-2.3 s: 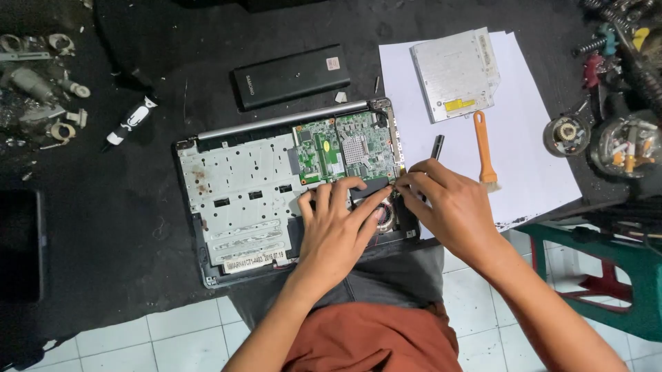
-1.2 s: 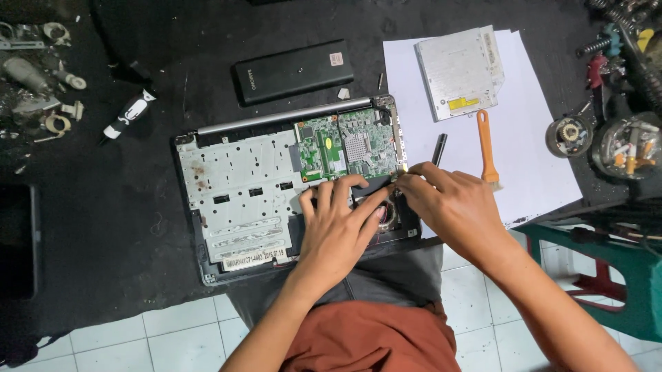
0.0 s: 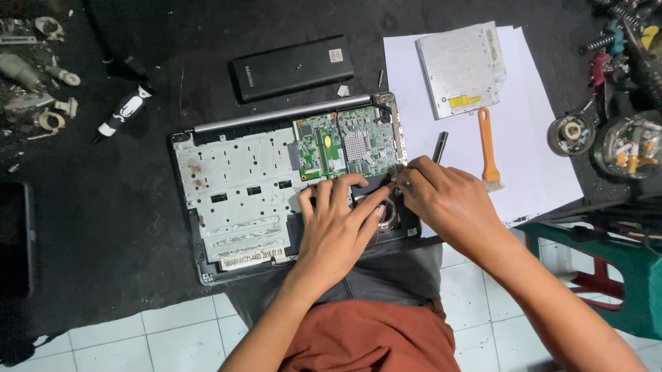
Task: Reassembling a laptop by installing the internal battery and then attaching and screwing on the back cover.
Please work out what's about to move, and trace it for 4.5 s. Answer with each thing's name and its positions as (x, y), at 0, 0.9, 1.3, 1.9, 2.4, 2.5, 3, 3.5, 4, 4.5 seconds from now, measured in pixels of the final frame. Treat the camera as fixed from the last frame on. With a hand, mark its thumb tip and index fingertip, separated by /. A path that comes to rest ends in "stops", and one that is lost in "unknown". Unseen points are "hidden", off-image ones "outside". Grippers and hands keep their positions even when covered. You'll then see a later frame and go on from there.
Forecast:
left hand: (379, 209)/(384, 193) (382, 207)/(382, 186) (381, 202)/(384, 185) (372, 197)/(378, 184) (377, 216)/(382, 192) (376, 216)/(383, 192) (375, 196)/(377, 175) (300, 70)/(297, 68) (296, 72)/(294, 65) (287, 56)/(284, 63)
right hand: (409, 187)/(408, 179) (413, 184)/(408, 176) (450, 169)/(448, 165) (448, 171)/(446, 169) (446, 173)/(444, 170) (445, 172)/(444, 169) (431, 177)/(432, 176) stops

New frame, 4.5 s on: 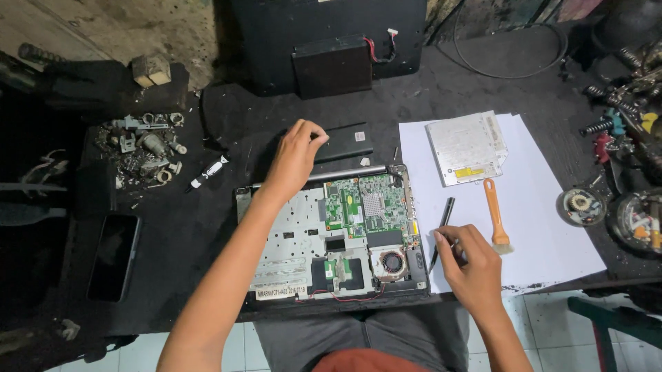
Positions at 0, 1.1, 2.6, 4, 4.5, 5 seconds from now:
black precision screwdriver: (444, 225) (447, 281) (468, 298) (450, 266) (422, 262) (402, 273)
left hand: (324, 138)/(321, 142) (358, 281)/(358, 261) (374, 277)/(374, 250) (375, 279)/(377, 260) (367, 270)/(367, 266) (368, 271)/(363, 265)
right hand: (439, 237)/(438, 236) (444, 280)/(504, 269) (447, 290)/(510, 319) (442, 270)/(494, 255) (409, 263)/(461, 259) (388, 271)/(426, 279)

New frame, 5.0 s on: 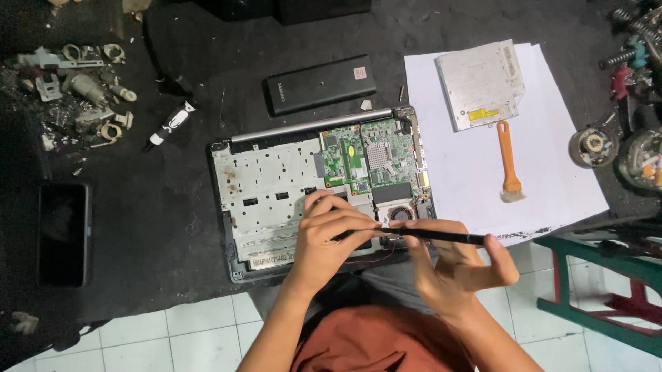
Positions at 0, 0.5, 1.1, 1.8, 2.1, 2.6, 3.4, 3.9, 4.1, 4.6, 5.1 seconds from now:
black precision screwdriver: (432, 235) (418, 240) (479, 232) (405, 221) (407, 223) (443, 212) (443, 223) (442, 232) (440, 231) (433, 235) (481, 227)
left hand: (380, 231)/(376, 226) (379, 231)/(375, 225) (381, 226)/(385, 219) (364, 203)/(367, 192) (363, 202)/(367, 192) (381, 230)/(379, 216) (377, 225)/(377, 216) (371, 227)/(371, 221) (372, 228)/(371, 220) (373, 228)/(372, 220) (381, 222)/(381, 195)
right hand: (413, 233)/(476, 244) (406, 245)/(454, 264) (456, 228)/(520, 240) (390, 227)/(428, 207) (395, 230)/(435, 213) (421, 212)/(496, 200) (420, 218)/(494, 228) (413, 223)/(493, 247) (412, 222)/(490, 244) (408, 229)/(477, 251) (460, 222)/(528, 233)

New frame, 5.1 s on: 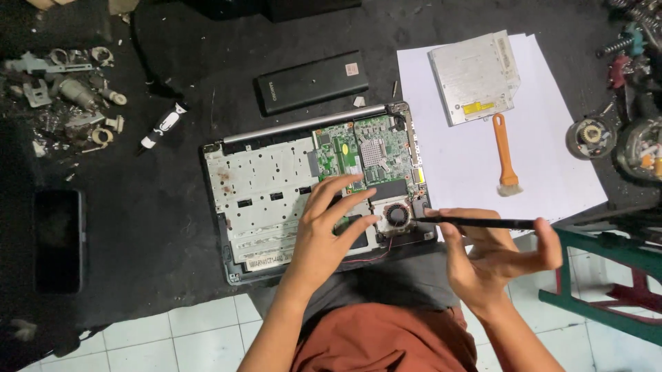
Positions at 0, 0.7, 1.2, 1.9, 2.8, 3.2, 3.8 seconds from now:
black precision screwdriver: (476, 222) (454, 227) (447, 233) (441, 247) (443, 247) (439, 242) (439, 239)
right hand: (456, 218)/(523, 228) (435, 228)/(487, 233) (436, 238)/(426, 224) (431, 239)/(421, 241) (422, 243)/(452, 246) (443, 241)/(431, 232) (430, 241)/(457, 239)

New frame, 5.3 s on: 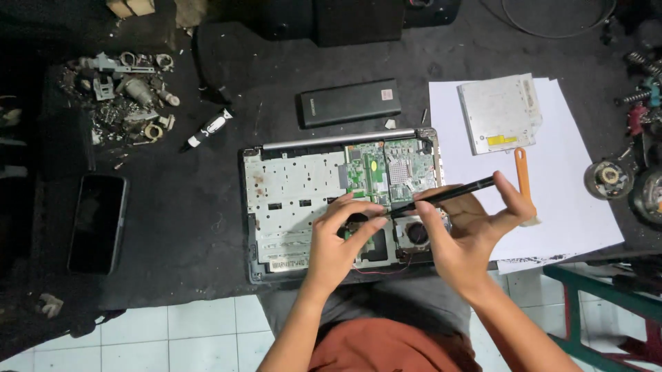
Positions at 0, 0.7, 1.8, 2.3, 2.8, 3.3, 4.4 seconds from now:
black precision screwdriver: (440, 197) (439, 209) (438, 247) (431, 252) (429, 265) stops
left hand: (383, 221)/(382, 214) (384, 225)/(380, 218) (405, 236)/(405, 211) stops
right hand: (425, 201)/(489, 182) (420, 211)/(480, 208) (426, 251)/(449, 240) (419, 261)/(455, 250) (413, 263)/(443, 270) (403, 264)/(413, 259) (413, 267)/(452, 272)

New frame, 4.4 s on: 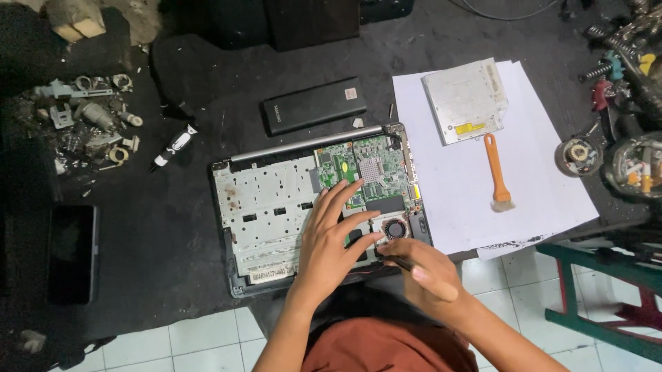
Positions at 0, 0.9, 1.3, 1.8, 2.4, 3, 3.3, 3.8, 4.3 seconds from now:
black precision screwdriver: (399, 261) (441, 179) stops
black laptop battery with red cable: (313, 21) (313, 21) (312, 9) (326, 33) (266, 265) (277, 242) (270, 252) (266, 254) (272, 244)
left hand: (379, 232)/(379, 214) (346, 169)/(351, 143) (301, 23)/(267, 26) (297, 50)/(291, 47) (230, 277)/(241, 260) (170, 297)/(177, 271) (205, 281)/(207, 265) (294, 243)/(285, 212) (300, 245)/(291, 212)
right hand: (387, 266)/(417, 270) (430, 196)/(445, 163) (431, 194)/(435, 178) (434, 192)/(440, 173) (415, 215)/(410, 200) (304, 218)/(307, 218) (289, 231)/(298, 212) (332, 199)/(335, 190) (341, 207)/(345, 207)

